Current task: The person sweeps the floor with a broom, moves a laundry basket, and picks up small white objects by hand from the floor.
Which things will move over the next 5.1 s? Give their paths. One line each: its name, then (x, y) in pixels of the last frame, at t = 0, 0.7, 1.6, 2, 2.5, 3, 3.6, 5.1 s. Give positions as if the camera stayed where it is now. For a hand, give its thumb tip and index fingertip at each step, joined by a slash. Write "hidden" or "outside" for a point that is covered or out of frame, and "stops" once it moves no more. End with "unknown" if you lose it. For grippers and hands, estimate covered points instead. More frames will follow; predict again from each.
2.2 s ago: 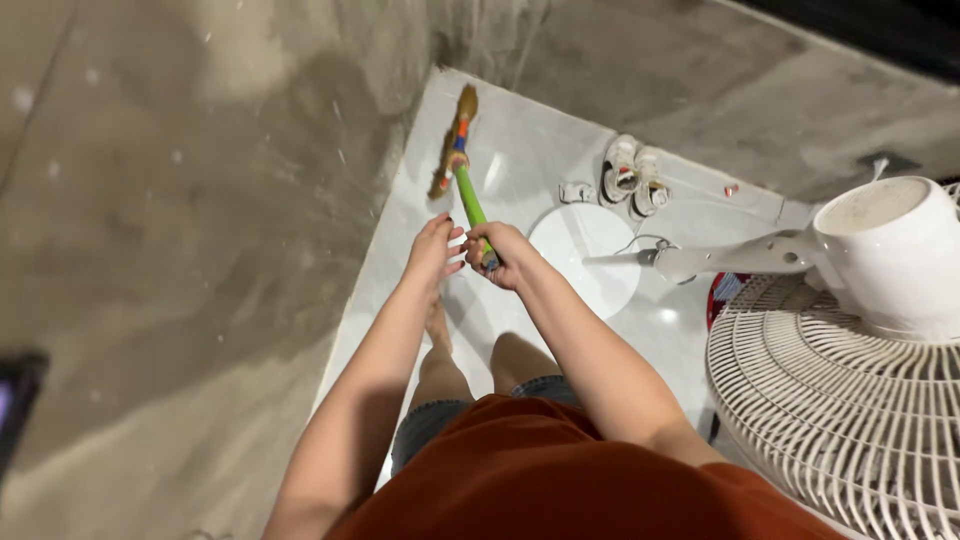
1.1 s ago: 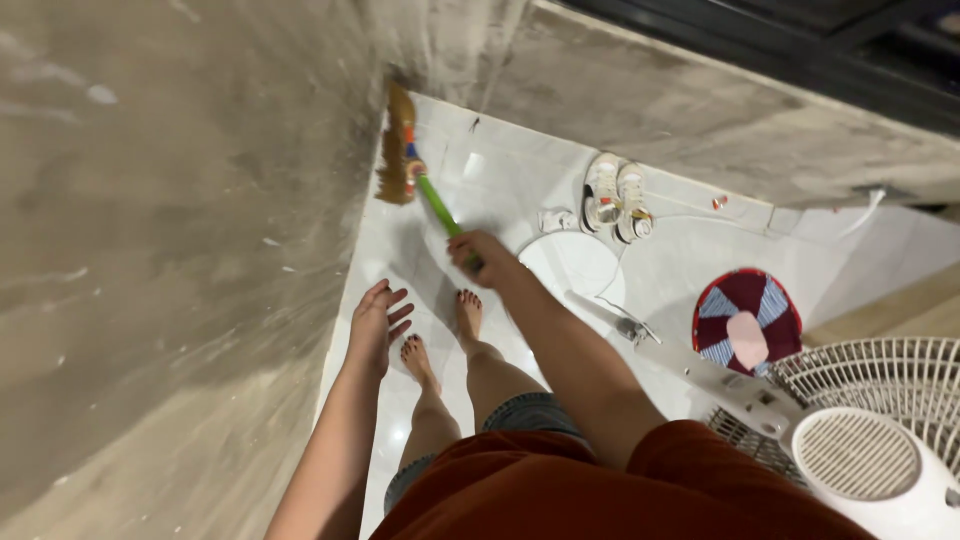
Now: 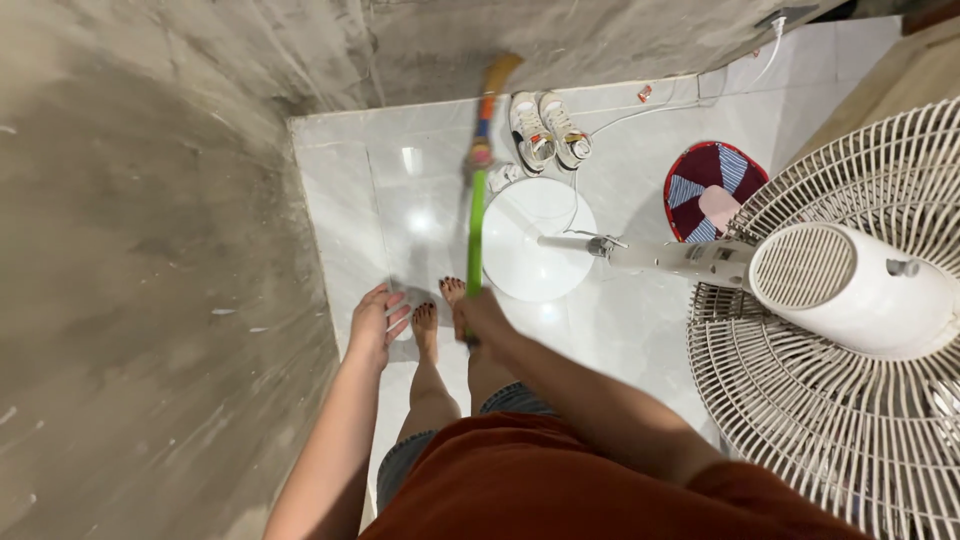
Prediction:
straw broom with green handle: (478, 172) (534, 174) (432, 170) (578, 87) (505, 92) (699, 63) (665, 33) (593, 51)
left hand: (384, 297)/(385, 284) (364, 304)/(366, 293) (378, 293)/(379, 281) (340, 283)/(340, 275) (395, 215)/(393, 207) (435, 190)/(434, 183) (546, 79)/(549, 77) (508, 98)/(514, 101)
right hand: (456, 310)/(457, 313) (538, 217)/(540, 219) (491, 227)/(477, 228) (509, 187)/(520, 196) (553, 143)/(549, 145) (642, 140)/(648, 148) (642, 111)/(638, 112) (588, 151)/(582, 146)

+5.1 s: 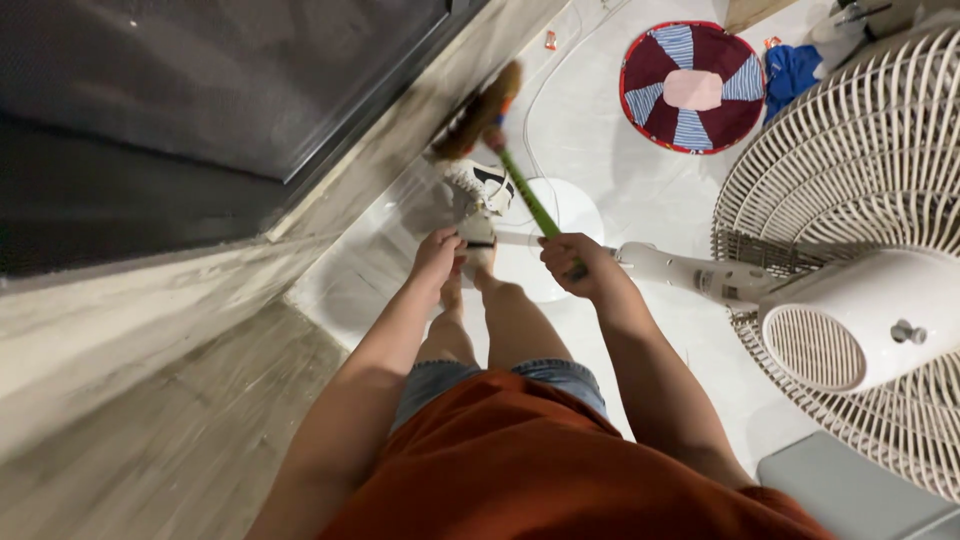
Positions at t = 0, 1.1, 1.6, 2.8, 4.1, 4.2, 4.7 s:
straw broom with green handle: (499, 150) (584, 103) (605, 329) (855, 244) outside outside outside
left hand: (457, 241)/(461, 230) (464, 250)/(465, 241) (566, 334)/(567, 341) (781, 327)/(753, 313) (754, 112)/(726, 118) (753, 102)/(725, 110) (755, 78)/(726, 88)
right hand: (554, 240)/(545, 237) (560, 242)/(564, 249) (709, 442)/(698, 427) (889, 310)/(893, 314) (893, 52)/(873, 53) (904, 31)/(887, 38) outside

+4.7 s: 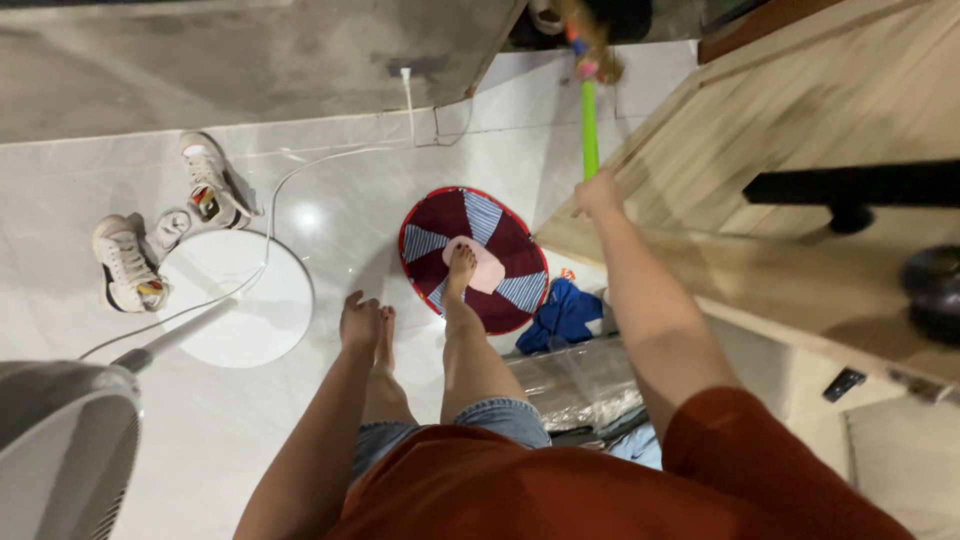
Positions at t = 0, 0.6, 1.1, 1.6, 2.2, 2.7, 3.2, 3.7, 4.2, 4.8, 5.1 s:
straw broom with green handle: (588, 83) (572, 111) (532, 194) (508, 172) (496, 158) (506, 136) (518, 136) (508, 150) (510, 150) (497, 193) (464, 261)
wooden door with black knob: (795, 172) (795, 172) (871, 224) (884, 138) outside outside outside outside outside stops
left hand: (375, 300)/(366, 289) (580, 200)/(572, 210) (563, 220)/(561, 225) (541, 197)/(537, 202) (545, 156)/(551, 165) (561, 117)/(573, 128) (566, 107)/(575, 117) (556, 108)/(566, 116) (557, 113)/(565, 118) (520, 182)/(525, 179) (478, 276)/(497, 265)
right hand: (587, 186)/(588, 190) (574, 227)/(563, 230) (650, 293)/(676, 283) (619, 249)/(639, 215) (780, 52)/outside outside outside outside outside (503, 161)/(509, 163) (458, 256)/(473, 255)

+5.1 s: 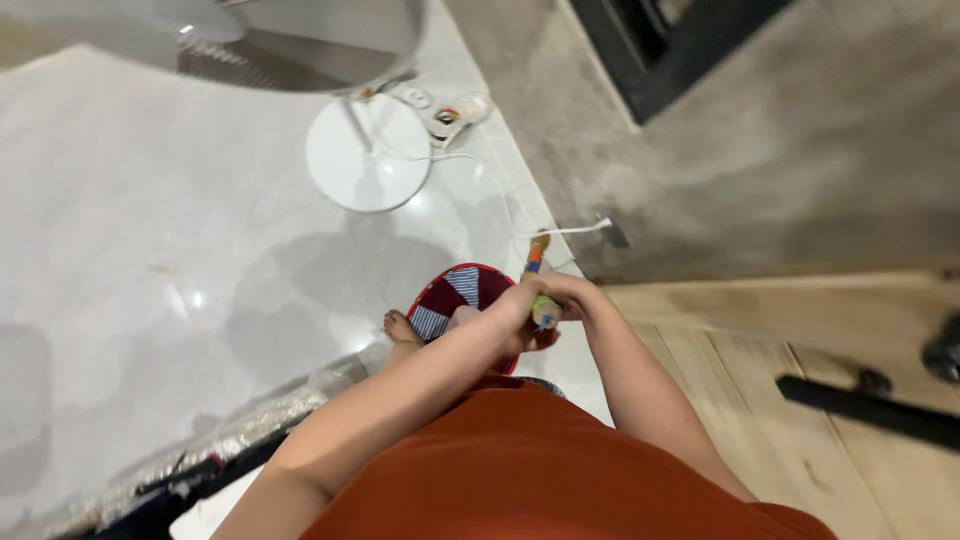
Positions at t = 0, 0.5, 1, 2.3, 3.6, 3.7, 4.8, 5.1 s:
straw broom with green handle: (535, 282) (354, 274) (124, 257) outside outside outside outside outside
gray plastic laundry basket: hidden outside outside outside outside outside (39, 211) (57, 261)
left hand: (547, 286)/(553, 301) (335, 264)/(338, 262) (144, 299)/(143, 288) outside outside outside outside outside
right hand: (526, 283)/(529, 295) (362, 241)/(368, 247) (118, 250)/(122, 258) outside outside outside outside outside

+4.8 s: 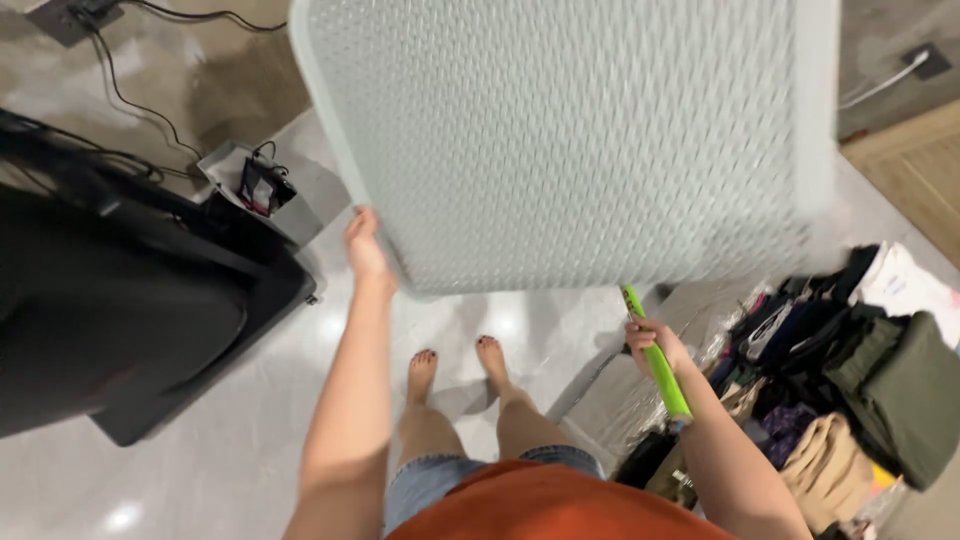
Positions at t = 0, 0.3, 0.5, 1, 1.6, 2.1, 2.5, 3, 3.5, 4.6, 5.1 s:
straw broom with green handle: (633, 305) (597, 326) (592, 351) (582, 353) (625, 351) (657, 339) (669, 318) (669, 287) (670, 296) (433, 344) (394, 319)
gray plastic laundry basket: (578, 135) (630, 162) (584, 176) (492, 160) (499, 227) (541, 277) (541, 285) (550, 296) (562, 314) (326, 462) (311, 497)
left hand: (366, 210)/(379, 211) (429, 206)/(459, 207) (444, 220)/(473, 220) (439, 123)/(442, 134) (531, 233)/(513, 233) (523, 329)/(529, 328) (508, 345)/(516, 336) (488, 283)/(471, 263) (506, 319)/(508, 310) outside (294, 512)/(264, 512)
right hand: (635, 313)/(636, 320) (594, 366)/(593, 346) (580, 373)/(585, 334) (579, 428)/(584, 412) (608, 415)/(608, 403) (653, 398)/(654, 389) (668, 370)/(667, 361) (669, 339)/(667, 335) (675, 360)/(676, 342) (467, 400)/(465, 372) (454, 338)/(452, 337)

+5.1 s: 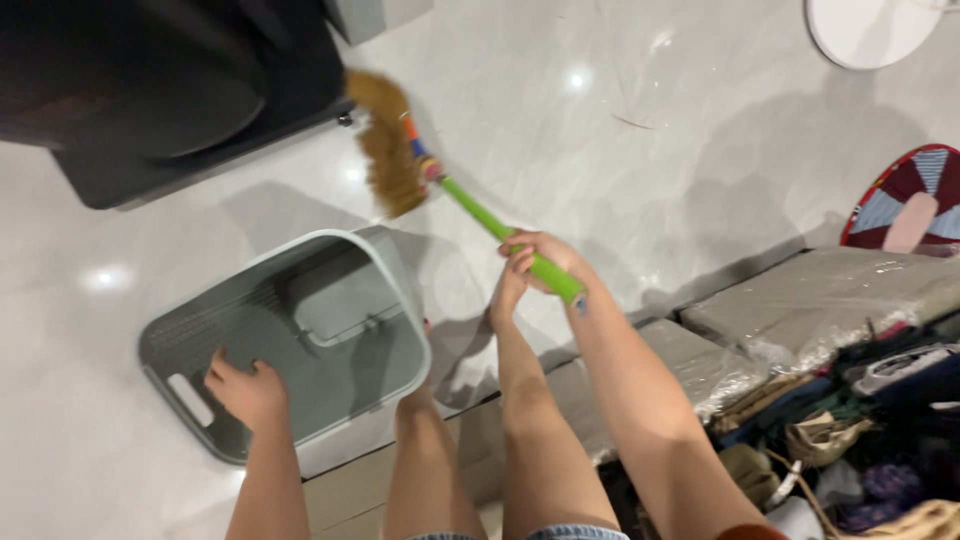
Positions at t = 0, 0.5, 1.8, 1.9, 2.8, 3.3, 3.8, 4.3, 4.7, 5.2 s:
straw broom with green handle: (446, 183) (758, 129) outside outside outside outside outside outside outside outside
small gray paper bag with items: (357, 18) (357, 18) (357, 18) (357, 18) (357, 18) outside outside (376, 88) (335, 31) outside
left hand: (257, 366)/(221, 353) (451, 245)/(428, 217) (387, 27)/(372, 24) (361, 12)/(340, 6) outside outside outside outside/(354, 14) outside outside
right hand: (512, 237)/(510, 235) (745, 204)/(756, 194) (539, 70)/(541, 47) (511, 31)/(499, 19) outside outside outside outside outside outside

